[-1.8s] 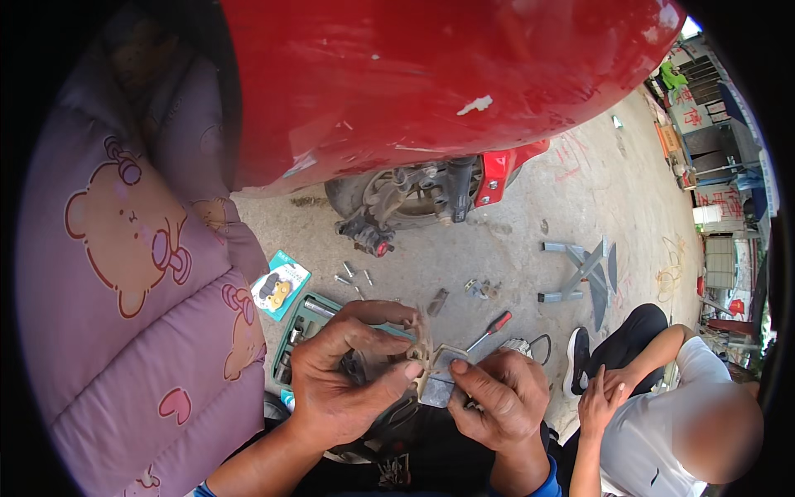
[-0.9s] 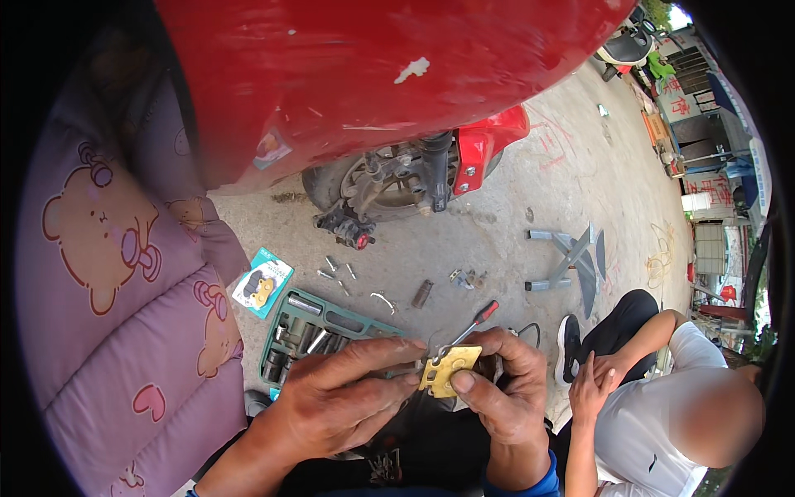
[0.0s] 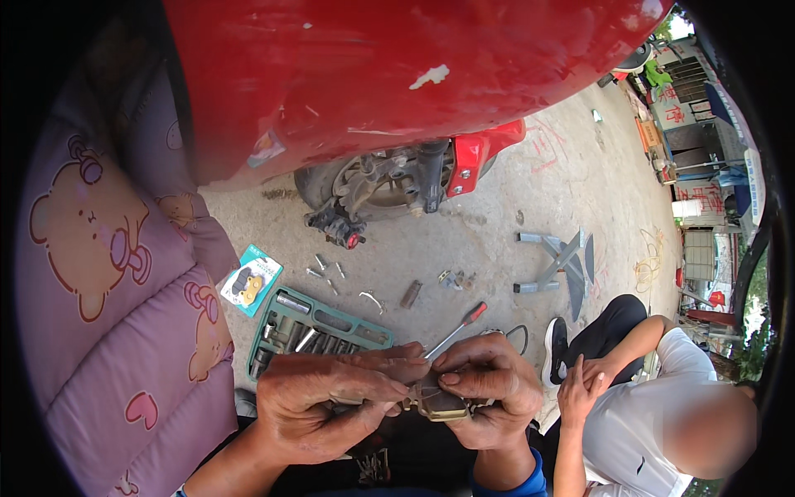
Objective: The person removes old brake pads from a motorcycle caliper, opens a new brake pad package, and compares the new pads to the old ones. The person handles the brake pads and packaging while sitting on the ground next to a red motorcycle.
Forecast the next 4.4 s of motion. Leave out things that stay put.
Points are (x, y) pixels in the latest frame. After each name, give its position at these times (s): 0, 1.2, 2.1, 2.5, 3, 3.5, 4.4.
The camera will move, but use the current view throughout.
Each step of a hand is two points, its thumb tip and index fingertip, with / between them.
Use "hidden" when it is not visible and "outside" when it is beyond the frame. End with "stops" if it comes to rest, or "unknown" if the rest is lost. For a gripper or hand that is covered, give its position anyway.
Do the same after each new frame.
gold-backed new brake pad: (442, 403) (435, 393) (425, 387) (422, 385) (433, 401) (433, 398) (419, 378)
worn dark grey brake pad: hidden hidden (339, 387) (339, 385) (357, 401) (358, 406) (362, 395)
left hand: (391, 399)/(404, 389) (402, 429)/(405, 375) (393, 418)/(386, 371) (387, 418)/(386, 371) (405, 427)/(403, 387) (410, 428)/(402, 387) (398, 409)/(399, 366)
right hand: (427, 393)/(444, 377) (424, 394)/(445, 395) (430, 375)/(459, 359) (444, 370)/(470, 340) (449, 395)/(465, 380) (451, 385)/(459, 377) (412, 391)/(409, 372)

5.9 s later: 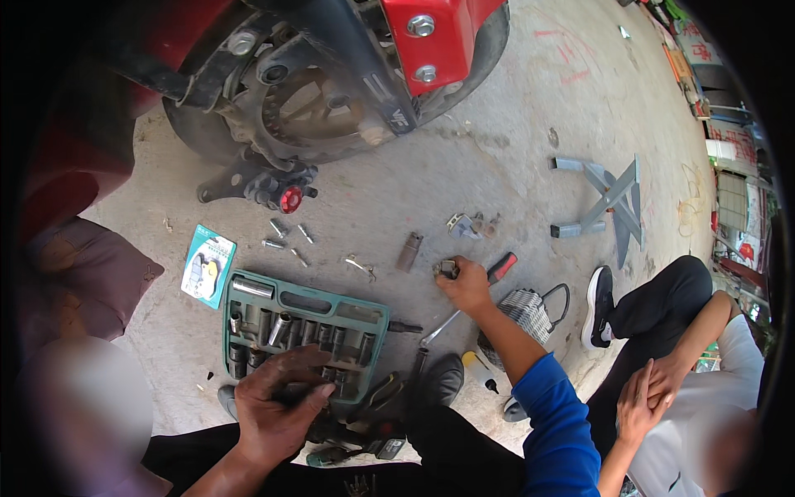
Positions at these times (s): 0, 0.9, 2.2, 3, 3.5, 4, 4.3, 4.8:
gold-backed new brake pad: (446, 270) (446, 268) (445, 266) (467, 267) (452, 279) (476, 231) (459, 228) (455, 230)
worn brown brake pad: (448, 271) (454, 268) (480, 264) stops
worn dark grey brake pad: (293, 393) (293, 389) (297, 395) (295, 382) (294, 379) (294, 378) (287, 375) (284, 371)
left hand: (328, 389)/(315, 350) (324, 384)/(312, 350) (228, 356)/(293, 331) (214, 344)/(284, 319) (221, 347)/(287, 321) (225, 347)/(286, 321) (222, 344)/(281, 321) (210, 339)/(278, 317)
right hand: (438, 275)/(449, 268) (434, 278)/(459, 268) (473, 268)/(476, 259) (471, 282)/(465, 257) (454, 298)/(451, 268) (478, 246)/(484, 220) (454, 240)/(465, 214) (458, 245)/(462, 213)

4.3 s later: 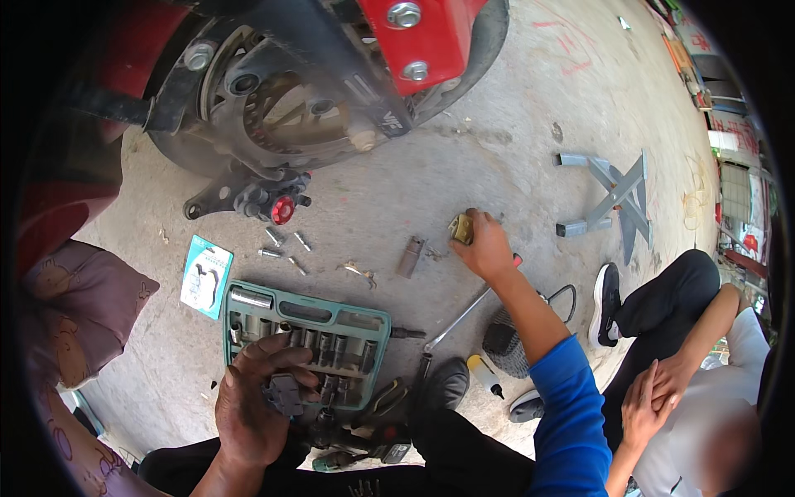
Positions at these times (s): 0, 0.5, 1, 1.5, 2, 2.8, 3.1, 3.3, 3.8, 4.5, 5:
gold-backed new brake pad: (462, 229) (457, 231) (526, 226) (529, 222) stops
second gold-backed new brake pad: (458, 227) (453, 230) (523, 227) (527, 222) (537, 229) (537, 229) hidden hidden hidden hidden hidden
worn dark grey brake pad: (284, 395) (281, 392) (286, 400) (342, 414) (384, 389) (391, 225) stops
left hand: (217, 365)/(278, 336) (205, 359)/(274, 333) (196, 366)/(281, 329) (236, 385)/(318, 340) (319, 367)/(361, 328) (292, 421)/(295, 383) (288, 424)/(292, 385) (243, 418)/(246, 383) (205, 485)/(202, 458) outside (247, 484)/(236, 458)
right hand: (456, 242)/(468, 214) (461, 247)/(464, 214) (518, 239)/(528, 215) (525, 232)/(540, 209) (369, 400)/(364, 360) (392, 218)/(402, 216) (501, 193)/(505, 191) (505, 231)/(508, 231) (434, 334)/(435, 326) (308, 430)/(316, 416) (217, 275)/(215, 234)

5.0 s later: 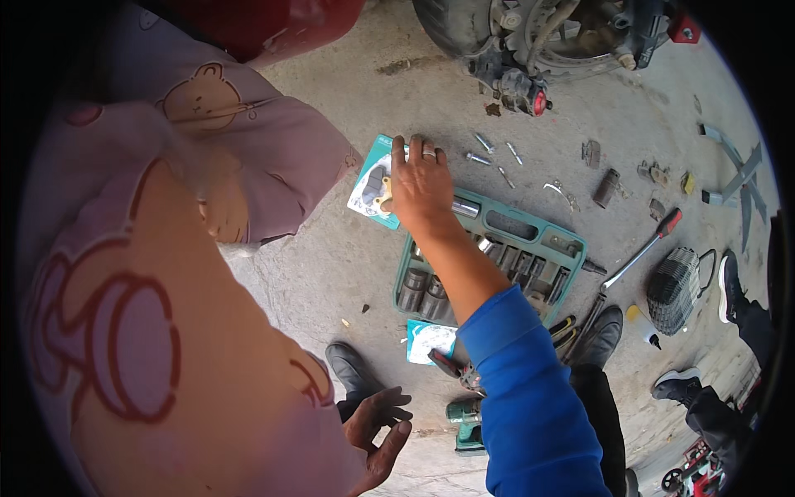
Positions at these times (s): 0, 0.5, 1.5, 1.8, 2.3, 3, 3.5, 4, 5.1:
long worn grooved brake pad: (658, 174) (658, 174) (658, 174) (655, 177) (677, 176) (716, 466) (709, 464) (691, 472) hidden
teal blister pack of brake pads: (383, 181) (381, 260) (448, 383) (403, 374) (469, 369) (618, 361) (620, 400) (595, 485) outside
left hand: (407, 424)/(397, 392) (364, 407)/(335, 376) (454, 415)/(452, 405) (413, 403)/(405, 388) (488, 409)/(481, 384) (563, 434)/(583, 355) (554, 483)/(580, 401) outside/(612, 345) outside/(632, 388)
right hand: (395, 184)/(403, 138) (393, 280)/(396, 267) (656, 219)/(657, 210) (655, 189)/(655, 169) (667, 176)/(662, 172) (706, 442)/(695, 396) (690, 448)/(697, 382) (667, 463)/(680, 391) outside/(726, 394)

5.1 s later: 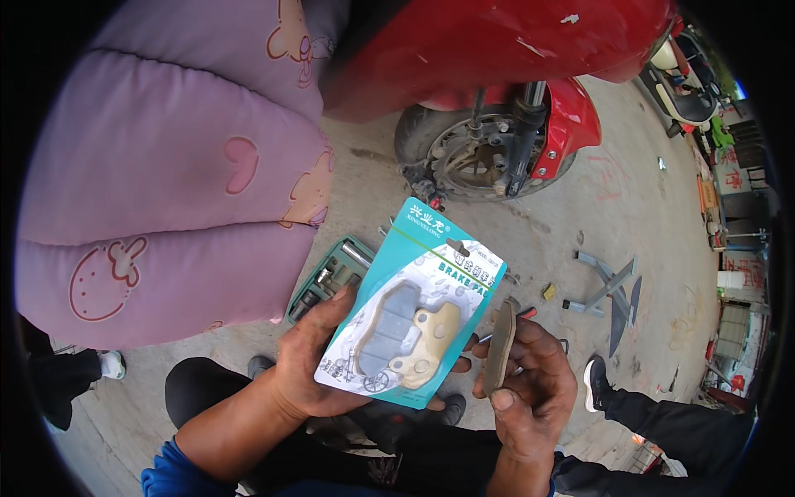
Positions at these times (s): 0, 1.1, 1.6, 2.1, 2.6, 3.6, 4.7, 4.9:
long worn grooved brake pad: (499, 347) (483, 342) (494, 353) (469, 354) (473, 391) (435, 355) (411, 341) (412, 342)
teal blister pack of brake pads: (411, 306) (412, 296) (427, 318) (428, 330) (425, 328) (430, 332) (428, 317) (430, 315)
left hand: (341, 277)/(436, 284) (333, 288)/(415, 277) (364, 294)/(436, 301) (374, 307)/(435, 319) (367, 306)/(424, 311) (382, 311)/(443, 321) stops
right hand: (497, 394)/(516, 318) (494, 379)/(491, 327) (492, 390)/(503, 338) (509, 375)/(507, 338) (515, 359)/(506, 341) (445, 373)/(474, 320) (408, 384)/(473, 309) (408, 383)/(481, 307)

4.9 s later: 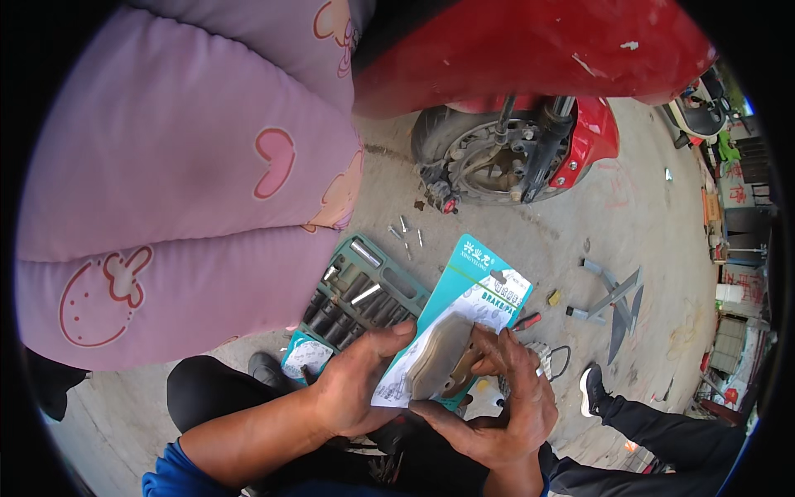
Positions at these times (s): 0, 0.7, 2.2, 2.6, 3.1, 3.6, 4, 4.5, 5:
teal blister pack of brake pads: (452, 326) (446, 321) (474, 361) (465, 363) (460, 352) (479, 333) (480, 328) stops
left hand: (404, 321)/(461, 326) (395, 313)/(455, 315) (438, 331)/(448, 347) (427, 323)/(447, 338) (442, 304)/(431, 311) (467, 372)/(453, 344) (454, 358)/(448, 344) (449, 357)/(443, 338) (455, 345)/(445, 339)
right hand: (426, 393)/(508, 322) (420, 384)/(499, 315) (529, 361)/(503, 357) (524, 365)/(490, 351) (503, 359)/(472, 350) (485, 357)/(469, 359) (476, 357)/(468, 350) (468, 359)/(463, 352) (488, 357)/(456, 362)

